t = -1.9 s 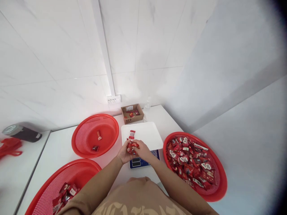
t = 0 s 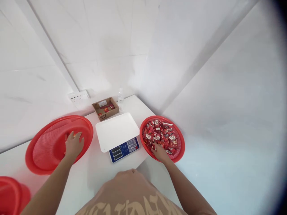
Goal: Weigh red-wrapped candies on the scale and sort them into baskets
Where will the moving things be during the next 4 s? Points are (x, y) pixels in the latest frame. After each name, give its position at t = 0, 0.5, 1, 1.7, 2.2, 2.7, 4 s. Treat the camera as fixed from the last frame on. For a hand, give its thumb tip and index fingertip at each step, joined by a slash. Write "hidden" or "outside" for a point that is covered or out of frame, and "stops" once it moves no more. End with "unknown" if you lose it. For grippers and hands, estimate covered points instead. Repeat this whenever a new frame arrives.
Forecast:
plain red candy packet: hidden hidden hidden (151, 133) (119, 132) (112, 133) (112, 133)
dark red printed candy packet: hidden hidden hidden (158, 141) (135, 135) (127, 139) (105, 147)
red candy packet with yellow print: hidden hidden hidden hidden (134, 144) (128, 149) (124, 135)
right hand: (152, 149)/(151, 143) (144, 142)/(154, 139) (149, 143)/(151, 138) (155, 136)/(156, 134) (131, 138)/(131, 137) (123, 144)/(121, 141) (125, 134)/(126, 129)

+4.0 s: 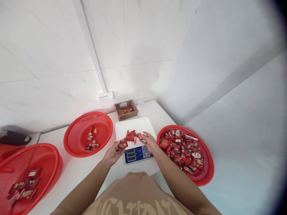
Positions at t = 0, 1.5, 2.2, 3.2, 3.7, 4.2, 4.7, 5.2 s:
dark red printed candy packet: (122, 145) (130, 143) stops
small red candy: hidden hidden (135, 156) (138, 160) (143, 144) (138, 129) stops
left hand: (120, 141)/(121, 142) (132, 142)/(124, 139) (139, 157)/(133, 159) (143, 166)/(140, 160) (135, 159)/(133, 157) (126, 156)/(125, 155) (127, 160)/(126, 158) (125, 160)/(124, 159)
right hand: (142, 137)/(143, 132) (144, 144)/(146, 136) (136, 162)/(134, 157) (139, 159)/(141, 166) (142, 144)/(141, 141) (162, 151)/(159, 149) (142, 141)/(140, 136) (141, 140)/(137, 136)

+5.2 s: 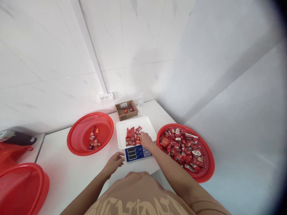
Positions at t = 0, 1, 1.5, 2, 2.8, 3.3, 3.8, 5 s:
red plastic basket: (91, 134) (91, 134) (91, 134) (91, 136) (91, 136) (91, 146) (70, 189) (60, 169)
red plastic basket: (20, 190) (20, 190) (20, 190) (20, 190) (20, 190) (20, 190) (20, 190) (88, 140)
left hand: (125, 158)/(125, 156) (110, 146)/(110, 141) (109, 149)/(109, 145) (104, 151)/(104, 148) (110, 147)/(108, 141) (85, 163)/(79, 153) (48, 180)/(45, 178) (101, 146)/(104, 138)
right hand: (141, 139)/(137, 135) (157, 151)/(160, 145) (156, 148)/(159, 141) (142, 133)/(136, 130) (165, 142)/(164, 144) (167, 153)/(165, 150) (166, 153)/(164, 150) (165, 146)/(165, 144)

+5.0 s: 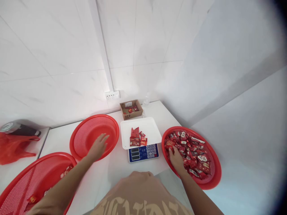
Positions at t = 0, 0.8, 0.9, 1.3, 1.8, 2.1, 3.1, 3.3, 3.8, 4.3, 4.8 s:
plain red candy packet: (135, 132) (133, 131) (130, 128) (118, 131) (103, 134) stops
dark red printed candy packet: (135, 142) (134, 140) (131, 137) (121, 139) (109, 142) stops
red candy packet with yellow print: (143, 142) (143, 142) (143, 142) (143, 142) (144, 139) (132, 132) hidden hidden hidden hidden hidden
bunch of red and white candy packets: hidden hidden hidden hidden hidden hidden hidden hidden hidden (184, 155) (164, 139)
left hand: (105, 144)/(109, 136) (135, 135)/(135, 134) (131, 132)/(131, 132) (116, 132)/(113, 126) (143, 141)/(146, 138) (132, 133)/(132, 133) (119, 140)/(117, 133) (122, 141)/(120, 135) (122, 143)/(120, 137) (123, 143)/(122, 138) (129, 146)/(129, 140)
right hand: (170, 149)/(170, 146) (167, 151)/(166, 148) (167, 151)/(166, 148) (167, 151)/(166, 148) (167, 150)/(166, 148) (167, 151)/(166, 148) (173, 159)/(179, 154) (170, 158)/(177, 151) (168, 156)/(173, 153) (176, 154)/(176, 157) (153, 139)/(155, 142)

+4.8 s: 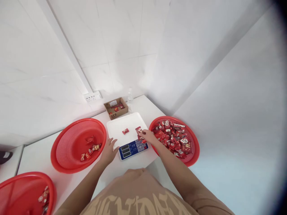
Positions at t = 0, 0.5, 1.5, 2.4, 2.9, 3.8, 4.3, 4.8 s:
bunch of red and white candy packets: (140, 133) (130, 135) (125, 139) stops
orange-red square candy packet: (157, 135) (157, 135) (157, 135) (164, 137) (131, 132) (125, 132) stops
left hand: (118, 146)/(117, 140) (119, 148)/(119, 141) (121, 148)/(121, 140) (120, 144)/(122, 137) (121, 143)/(124, 137) (120, 147)/(121, 141) (116, 149)/(117, 143) (118, 150)/(119, 144)
right hand: (139, 134)/(142, 136) (131, 131)/(131, 135) (159, 141)/(161, 134) (166, 139)/(164, 139) (136, 132)/(134, 132) (158, 149)/(159, 144) (166, 145)/(165, 141) unknown

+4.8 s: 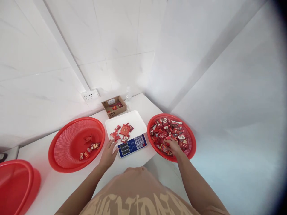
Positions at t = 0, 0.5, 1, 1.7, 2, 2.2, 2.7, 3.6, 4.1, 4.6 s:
red plastic basket: (14, 188) (14, 188) (14, 188) (14, 188) (14, 188) (14, 188) (14, 188) (14, 188) (17, 154) (38, 149)
red plastic basket: (77, 145) (77, 145) (77, 145) (77, 145) (77, 145) (77, 145) (77, 145) (52, 176) (27, 208) (27, 208)
red candy packet with white print: hidden hidden (136, 130) (118, 124) stops
left hand: (117, 148)/(118, 142) (117, 149)/(117, 143) (119, 148)/(119, 141) (127, 137)/(125, 130) (124, 134)/(122, 127) (115, 133)/(112, 127) (97, 142)/(92, 137) unknown

